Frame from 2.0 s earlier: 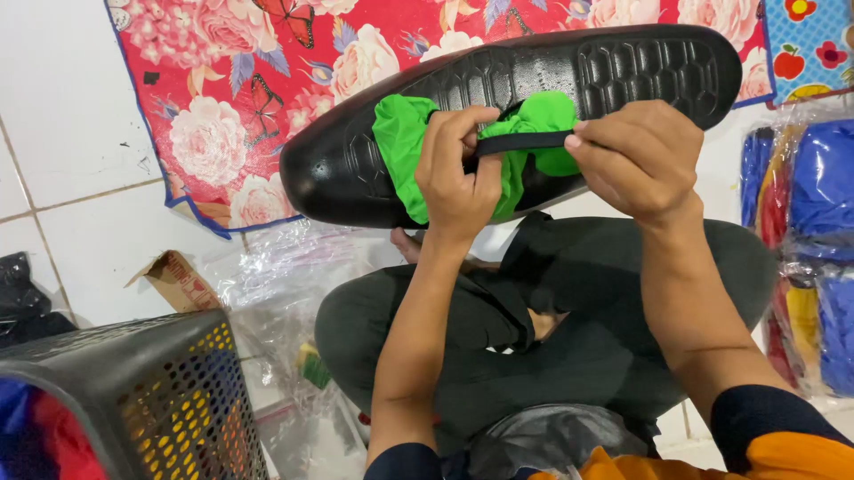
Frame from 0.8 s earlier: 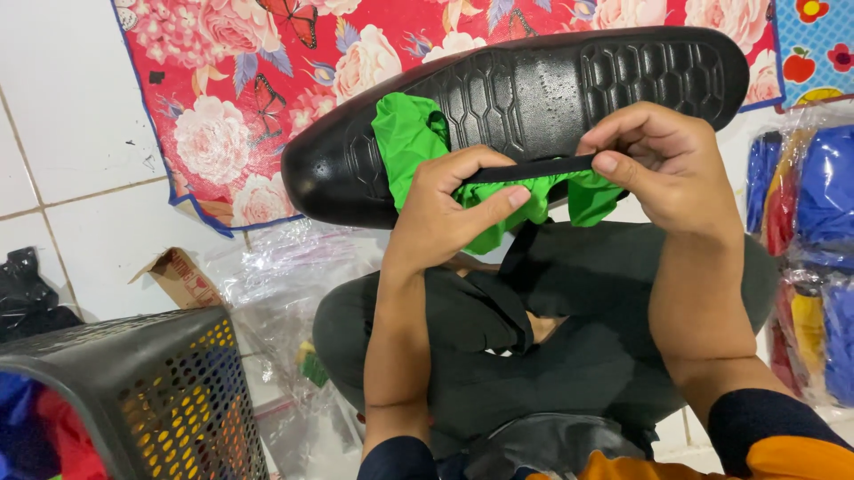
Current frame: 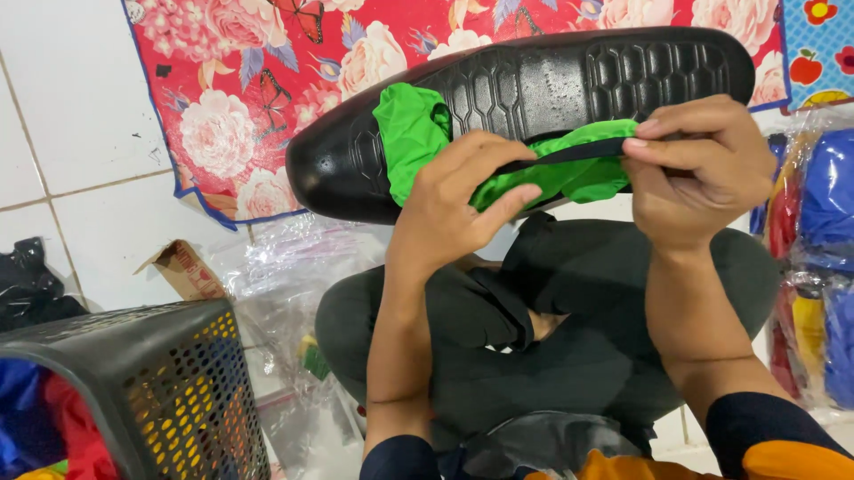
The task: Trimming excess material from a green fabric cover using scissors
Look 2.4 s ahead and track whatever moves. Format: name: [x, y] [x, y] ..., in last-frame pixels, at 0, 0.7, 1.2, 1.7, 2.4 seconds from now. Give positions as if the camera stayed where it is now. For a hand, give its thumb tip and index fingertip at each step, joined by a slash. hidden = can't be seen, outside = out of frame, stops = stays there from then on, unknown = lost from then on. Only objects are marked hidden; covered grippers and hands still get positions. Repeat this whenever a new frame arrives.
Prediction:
green fabric cover with black elastic trim: [514, 171] [580, 137] [546, 133] [484, 131] [406, 126]
left hand: [531, 193]/[529, 160] [589, 199]/[585, 167] [465, 143]/[483, 126] [446, 144]/[433, 106] [493, 154]/[486, 124]
right hand: [625, 131]/[632, 153] [729, 112]/[758, 159] [753, 105]/[756, 155] [626, 145]/[652, 170] [514, 185]/[536, 146]

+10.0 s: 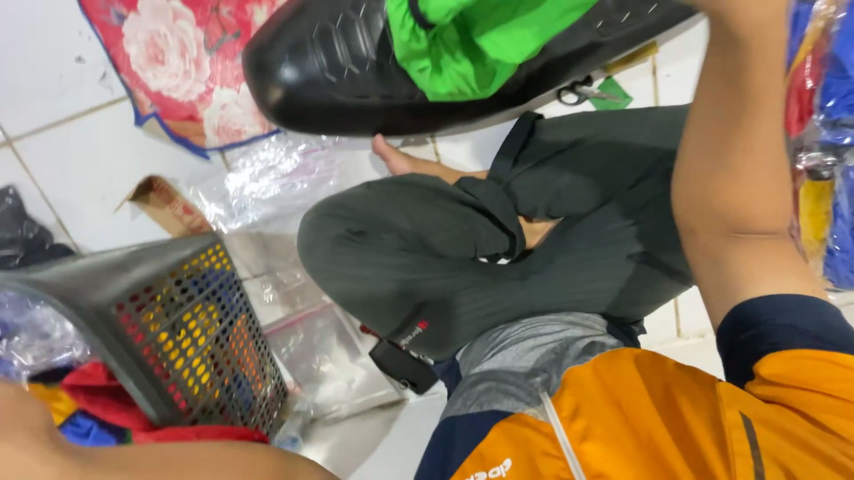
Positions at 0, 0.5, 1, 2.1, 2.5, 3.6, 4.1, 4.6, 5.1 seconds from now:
green fabric cover with black elastic trim: [483, 40] [485, 54] [490, 86] [344, 59] [353, 61] [329, 85] [335, 93] [329, 94] [326, 71]
black-handled scissors: [584, 92] [584, 92] [584, 92] [584, 92] [543, 122] [522, 129] [600, 21] outside outside
left hand: [7, 303]/[30, 296] [587, 338]/[632, 294] [515, 104]/[462, 42] [306, 0]/outside outside [278, 46]/outside [278, 61]/outside [290, 80]/outside [306, 94]/outside

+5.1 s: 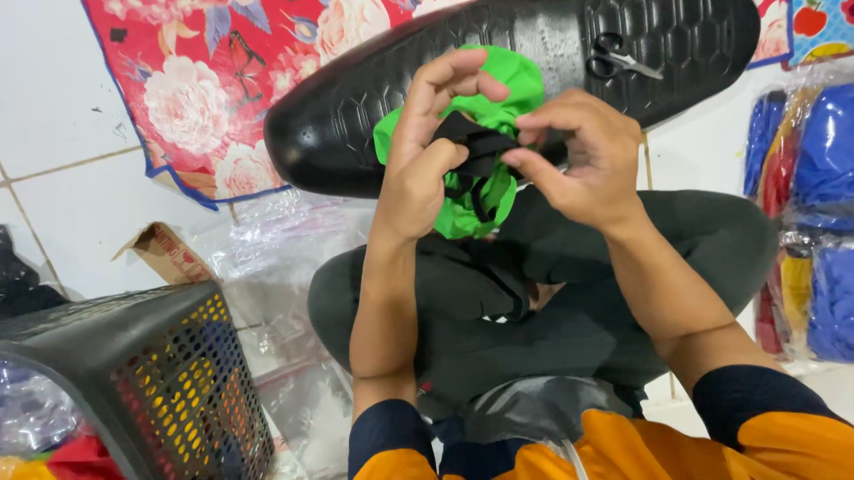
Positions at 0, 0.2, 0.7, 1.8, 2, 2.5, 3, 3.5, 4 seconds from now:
green fabric cover with black elastic trim: [474, 144] [473, 144] [504, 154] [503, 155] [503, 163] [514, 168] [509, 164] [513, 142] [538, 121]
left hand: [457, 164]/[482, 60] [492, 162]/[500, 67] [489, 152]/[489, 96] [495, 139]/[497, 117] [492, 147]/[503, 133] [499, 151]/[509, 114] [467, 132]/[470, 110] [468, 135]/[465, 115] [453, 114]/[443, 136]
right hand: [507, 155]/[524, 127] [523, 140]/[532, 128] [546, 137]/[564, 107] [561, 140]/[543, 129] [569, 140]/[544, 134] [557, 157]/[552, 143] [550, 159]/[562, 151] [591, 129]/[613, 158] [644, 82]/[686, 119]

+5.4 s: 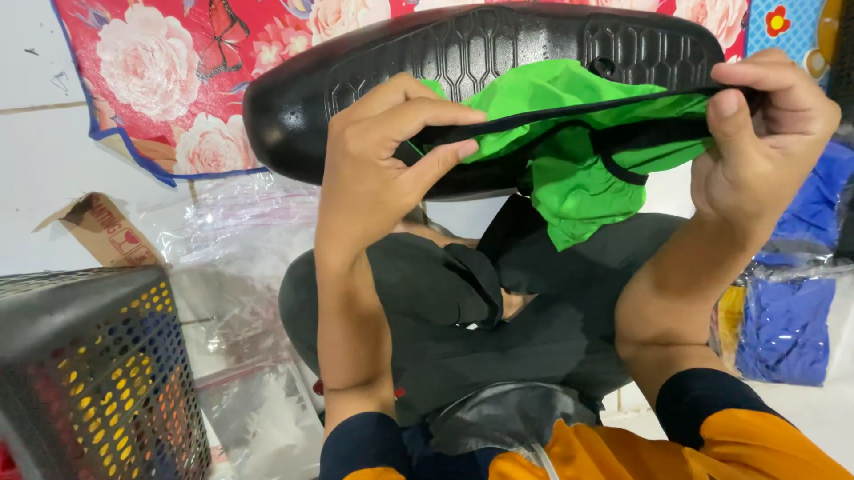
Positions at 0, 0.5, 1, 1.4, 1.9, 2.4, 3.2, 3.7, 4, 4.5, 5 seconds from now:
green fabric cover with black elastic trim: [567, 136] [545, 122] [555, 129] [563, 141] [518, 141] [518, 149] [521, 149] [518, 140] [509, 122] [522, 132] [529, 143]
left hand: [469, 149]/[475, 118] [387, 114]/[381, 96] [394, 112]/[380, 91] [440, 155]/[440, 139] [507, 160]/[514, 152] [480, 153]/[490, 101] [490, 174]/[492, 93] [484, 149]/[489, 85] [506, 155]/[533, 100] [494, 113]/[507, 73] [509, 143]/[519, 98]
right hand: [717, 96]/[720, 80] [697, 111]/[724, 103] [716, 105]/[742, 95] [704, 84]/[714, 69] [535, 170]/[533, 135] [586, 152]/[583, 137] [589, 134]/[593, 122] [554, 154]/[553, 131] [522, 167]/[549, 132] [581, 141]/[578, 122] [617, 122]/[609, 103]

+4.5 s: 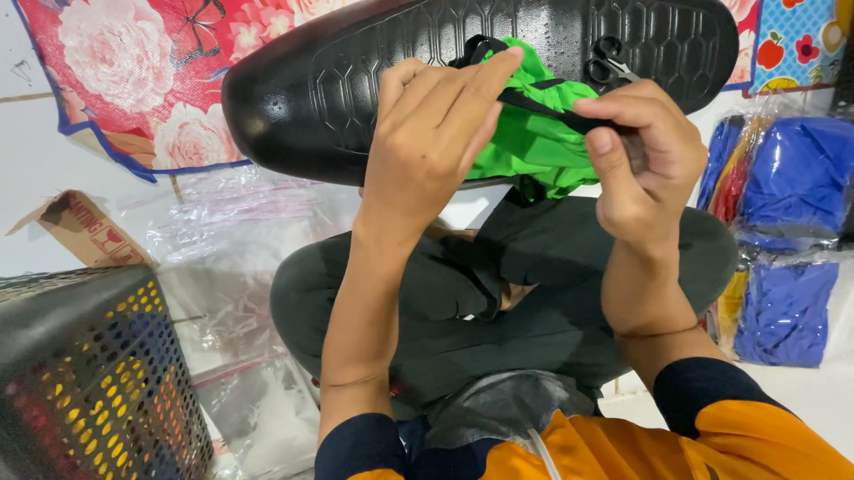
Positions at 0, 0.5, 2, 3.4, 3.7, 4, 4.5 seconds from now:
green fabric cover with black elastic trim: [527, 123] [535, 134] [502, 129] [489, 102] [504, 96] [505, 104] [512, 122]
left hand: [498, 103]/[514, 59] [514, 136]/[526, 86] [431, 70]/[438, 70] unknown
right hand: [589, 132]/[587, 112] [629, 113]/[620, 92] [661, 95]/[681, 126] [540, 98]/[536, 101] [493, 132]/[485, 122] [498, 142]/[485, 131] [548, 138]/[535, 133]

